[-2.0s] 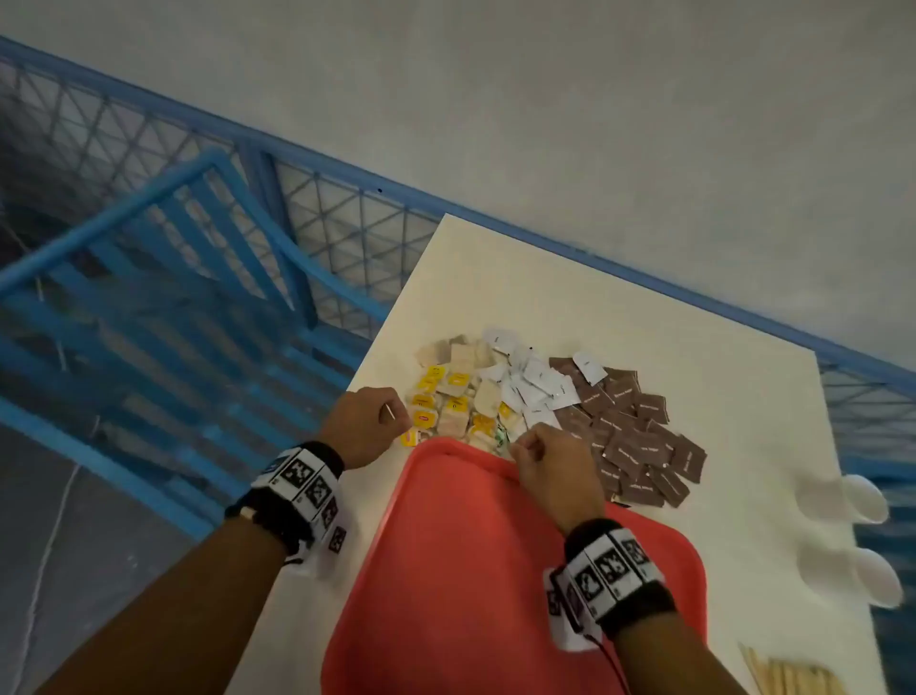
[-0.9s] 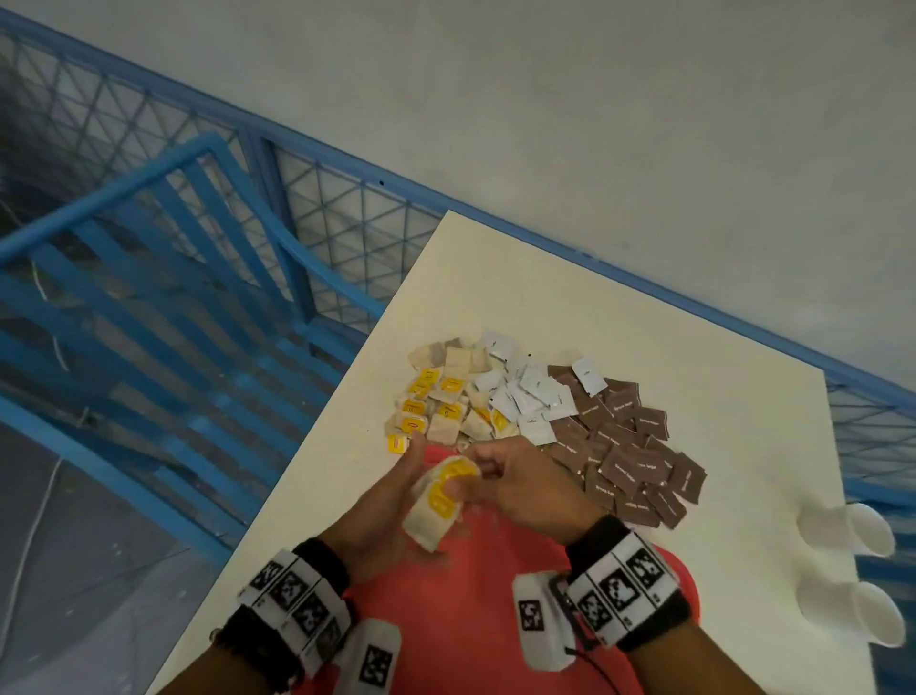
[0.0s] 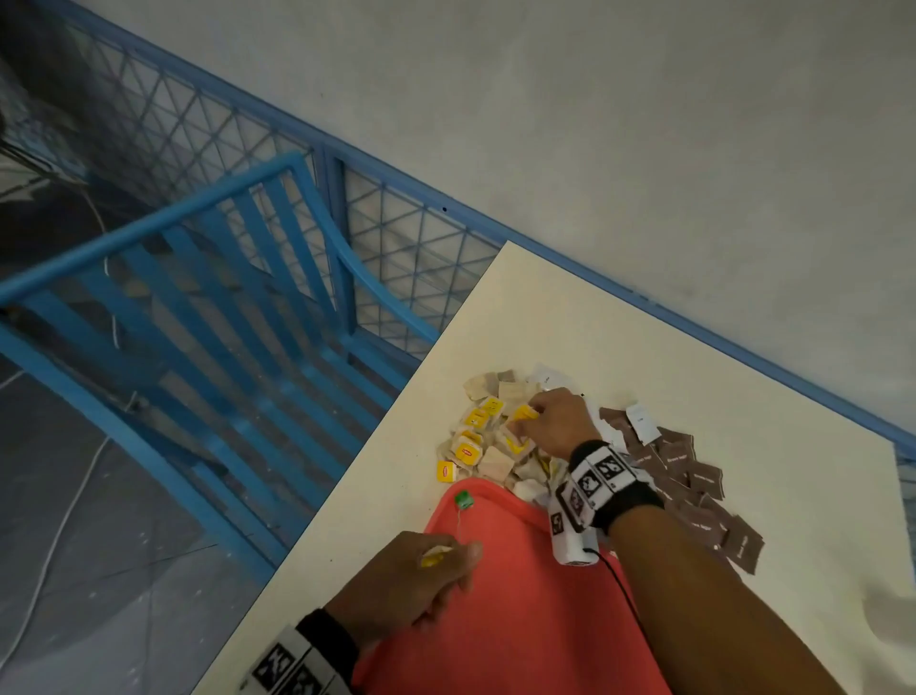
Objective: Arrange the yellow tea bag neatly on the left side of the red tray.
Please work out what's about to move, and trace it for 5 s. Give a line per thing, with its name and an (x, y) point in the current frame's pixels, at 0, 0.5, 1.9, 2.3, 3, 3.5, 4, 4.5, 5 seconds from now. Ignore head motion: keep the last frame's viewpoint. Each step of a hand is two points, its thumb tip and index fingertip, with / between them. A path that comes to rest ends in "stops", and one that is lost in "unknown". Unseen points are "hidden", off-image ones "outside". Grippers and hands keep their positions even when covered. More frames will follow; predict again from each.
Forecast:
bunch of tea bags: (434, 557) (496, 551) outside outside (484, 694) (583, 604) (551, 645) (473, 686) (395, 637)
green-tag tea bag: hidden hidden hidden hidden outside outside (639, 641) (535, 666) (483, 559)
left hand: (482, 536)/(468, 590) (542, 546)/(515, 591) outside outside (552, 686)/(530, 658) (663, 654)/(653, 555) (623, 621)/(584, 650) (542, 682)/(537, 683) (440, 602)/(421, 627)
right hand: (513, 428)/(542, 427) (649, 374)/(658, 389) outside outside outside outside (757, 670)/(743, 645) (536, 657)/(543, 637) (486, 558)/(487, 558)

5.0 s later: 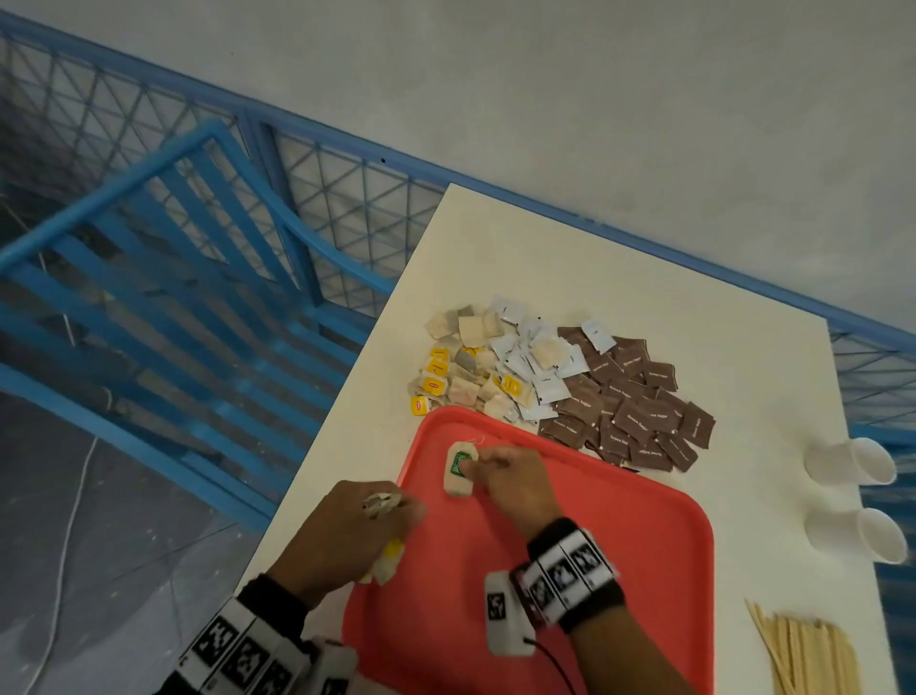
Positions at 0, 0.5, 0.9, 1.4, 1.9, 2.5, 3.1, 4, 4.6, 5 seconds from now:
bunch of tea bags: (384, 537) (357, 522) (404, 502) (452, 493) (450, 435) (456, 429) (402, 480) (364, 485) (444, 484) (543, 538)
green-tag tea bag: (459, 469) (443, 433) stops
yellow-tag tea bag: hidden hidden hidden (555, 444) (519, 437) (523, 421) (490, 467) (468, 438) stops
yellow-tag tea bag: hidden hidden hidden hidden hidden hidden hidden hidden (467, 497) (617, 542)
left hand: (420, 503)/(407, 527) (382, 469)/(403, 485) (423, 437)/(443, 443) (512, 496)/(502, 487) (510, 430)/(504, 436) (523, 440)/(515, 413) (450, 472)/(453, 476) (363, 406)/(400, 432) (459, 418)/(469, 437) (614, 520)/(595, 535)
right hand: (462, 467)/(463, 468) (446, 428)/(462, 435) (426, 487)/(433, 515) (569, 455)/(571, 454) (540, 466)/(553, 418) (549, 421)/(542, 414) (493, 471)/(490, 467) (446, 455)/(459, 468) (482, 495)/(491, 501) (616, 503)/(618, 499)

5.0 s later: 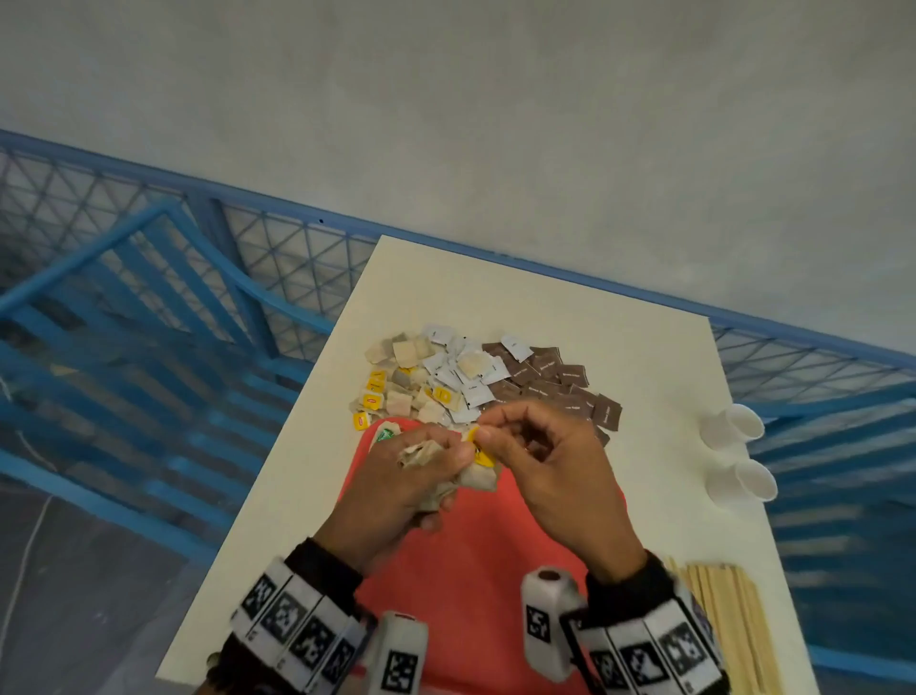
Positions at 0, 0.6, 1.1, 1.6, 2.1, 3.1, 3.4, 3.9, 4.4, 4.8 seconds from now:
bunch of tea bags: (425, 464) (443, 496) (385, 499) (270, 494) (269, 493) (406, 463) (417, 468) (401, 454) (372, 507) (334, 503)
yellow-tag tea bag: (479, 460) (515, 477) (457, 477) (426, 451) stops
plain beige tea bag: hidden hidden hidden hidden hidden (473, 467) (481, 488) (467, 465) (435, 508) (394, 512)
left hand: (473, 442)/(465, 459) (502, 489)/(493, 495) (435, 492)/(432, 502) (327, 475)/(319, 497) (262, 421)/(317, 455) (460, 438)/(458, 454) (472, 465)/(464, 477) (443, 456)/(454, 452) (430, 505)/(412, 526) (384, 496)/(372, 516)
right hand: (478, 434)/(478, 429) (524, 494)/(518, 494) (462, 485)/(461, 487) (435, 452)/(437, 470) (407, 444)/(423, 459) (482, 447)/(483, 446) (481, 459)/(478, 455) (485, 456)/(478, 452) (444, 504)/(449, 488) (398, 521)/(397, 495)

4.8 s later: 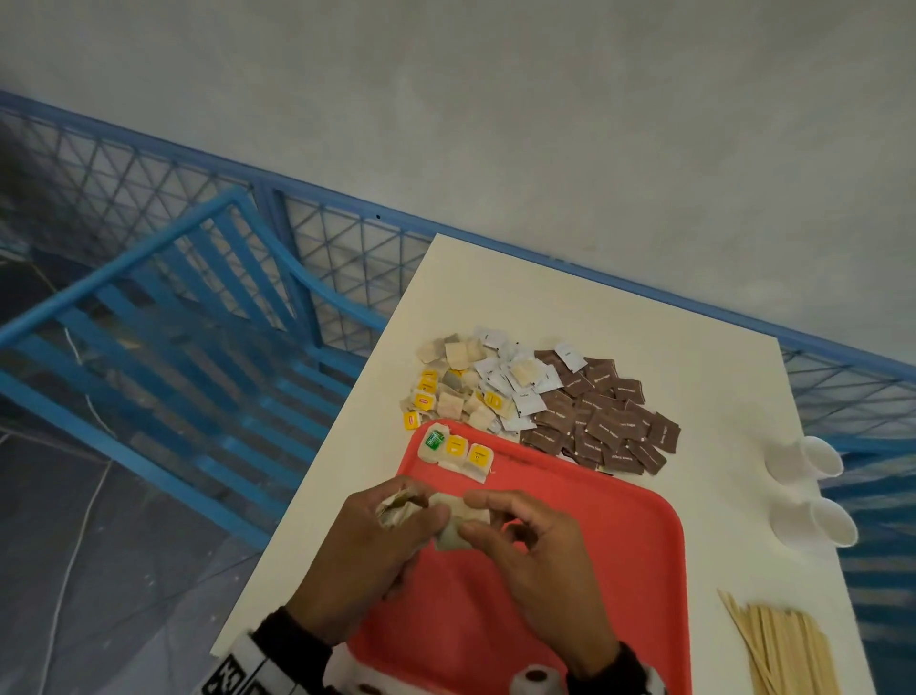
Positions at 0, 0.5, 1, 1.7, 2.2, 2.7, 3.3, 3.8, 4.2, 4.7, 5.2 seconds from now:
bunch of tea bags: (399, 507) (372, 485) (375, 514) (305, 511) (346, 501) (428, 532) (455, 520) (450, 498) (430, 475) (439, 464) (425, 522)
plain beige tea bag: (458, 522) (432, 501) (425, 522) (418, 467) stops
yellow-tag tea bag: hidden hidden hidden hidden hidden hidden hidden (527, 507) (553, 458) (510, 467) (484, 519)
left hand: (450, 505)/(436, 524) (412, 489)/(418, 472) (415, 508)/(413, 520) (342, 495)/(338, 525) (352, 441)/(380, 474) (444, 470)/(461, 499) (498, 498)/(506, 497) (502, 497)/(498, 491) (498, 469)/(460, 496) (507, 456)/(496, 461) (493, 518)/(491, 512)
right hand: (461, 531)/(461, 505) (443, 515)/(445, 497) (427, 507)/(430, 508) (425, 457)/(427, 450) (395, 470)/(392, 470) (439, 556)/(444, 545) (498, 514)/(497, 508) (530, 491)/(513, 490) (556, 469)/(549, 460) (533, 503)/(524, 471) (492, 524)/(489, 510)

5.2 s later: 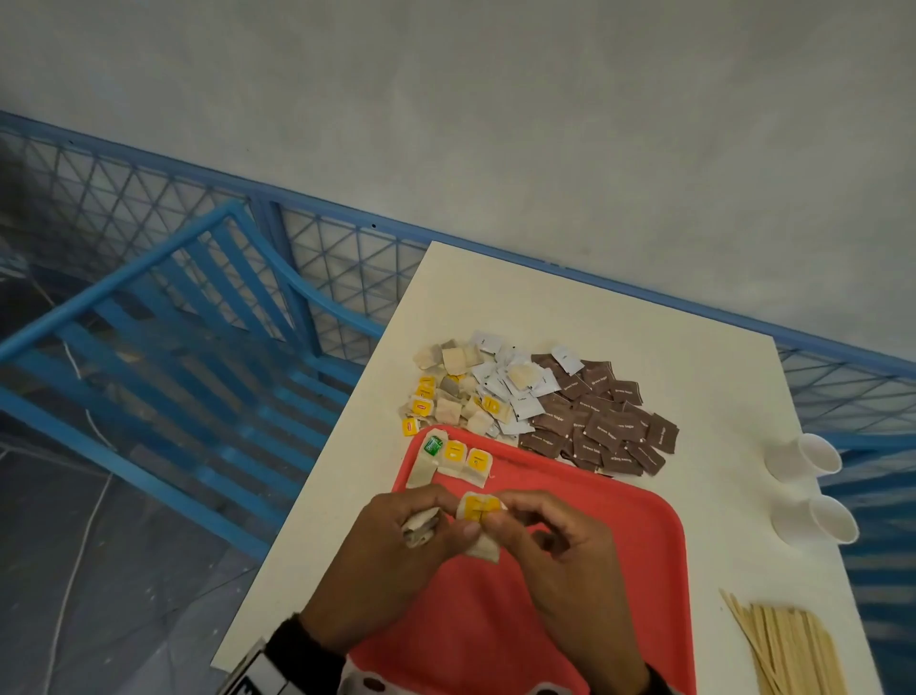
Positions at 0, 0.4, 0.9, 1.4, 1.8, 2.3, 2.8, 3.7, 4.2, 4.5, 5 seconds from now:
bunch of tea bags: (421, 526) (360, 535) (344, 528) (408, 531) (445, 528) (433, 497) (439, 492) (451, 496) (426, 506) (377, 519) (334, 494)
yellow-tag tea bag: (479, 522) (452, 497) (442, 476) stops
plain beige tea bag: hidden hidden hidden hidden (483, 533) (521, 510) (561, 482) (550, 474) (493, 504) (486, 510) (465, 487)
left hand: (488, 521)/(486, 515) (403, 527)/(407, 535) (344, 460)/(385, 504) (412, 462)/(444, 519) (498, 518)/(500, 537) (491, 482)/(483, 501) (492, 481)/(495, 498) (511, 502)/(517, 472) (485, 502)/(486, 509) (426, 510)/(428, 520) (383, 461)/(393, 500)
right hand: (487, 526)/(484, 513) (453, 505)/(458, 514) (447, 473)/(461, 485) (404, 529)/(407, 506) (501, 534)/(494, 524) (530, 506)/(521, 502) (569, 480)/(570, 481) (573, 480)/(566, 472) (493, 548)/(487, 525) (483, 519)/(491, 542) (463, 487)/(480, 501)

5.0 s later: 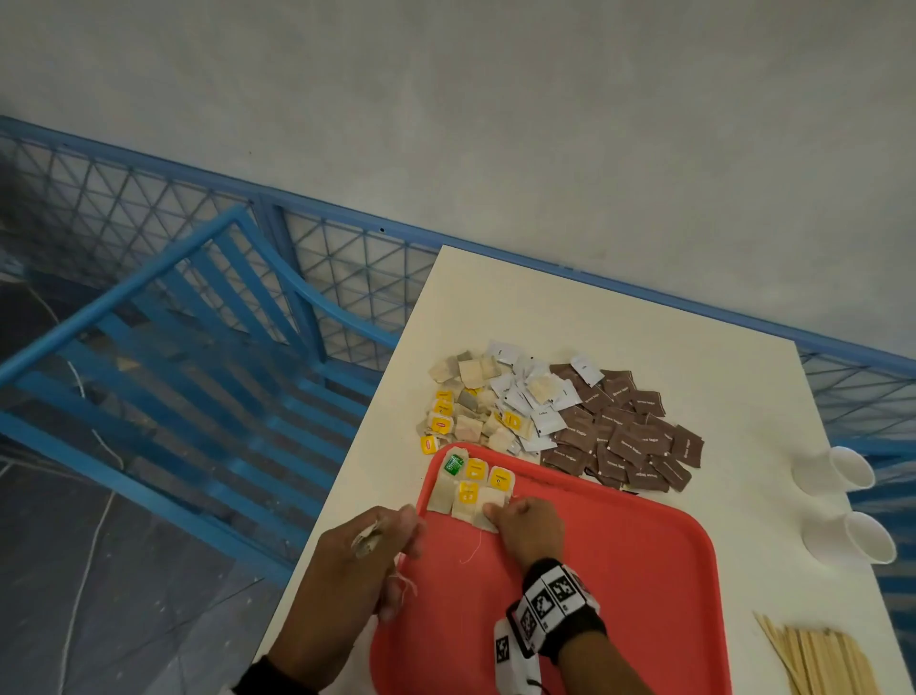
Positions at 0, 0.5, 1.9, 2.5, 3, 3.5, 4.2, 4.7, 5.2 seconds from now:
bunch of tea bags: (366, 540) (415, 562) (452, 556) (374, 597) (307, 565) (350, 554) (432, 586) (498, 608) (439, 607)
yellow-tag tea bag: hidden hidden (534, 563) (494, 593) (436, 522) stops
plain beige tea bag: hidden hidden hidden hidden hidden hidden (532, 572) (565, 626) (509, 608)
left hand: (418, 504)/(428, 543) (409, 480)/(456, 515) (512, 547)/(512, 563) (427, 582)/(422, 609) (340, 524)/(374, 554) (376, 522)/(402, 529) (466, 531)/(494, 568) (586, 636)/(564, 595) (499, 600)/(504, 621)
right hand: (486, 509)/(506, 524) (422, 602)/(448, 571) (548, 617)/(546, 600) (494, 608)/(501, 620) (435, 529)/(441, 544) (417, 561)/(443, 568) (549, 572)/(546, 571) (569, 596)/(569, 596) (507, 620)/(515, 630)

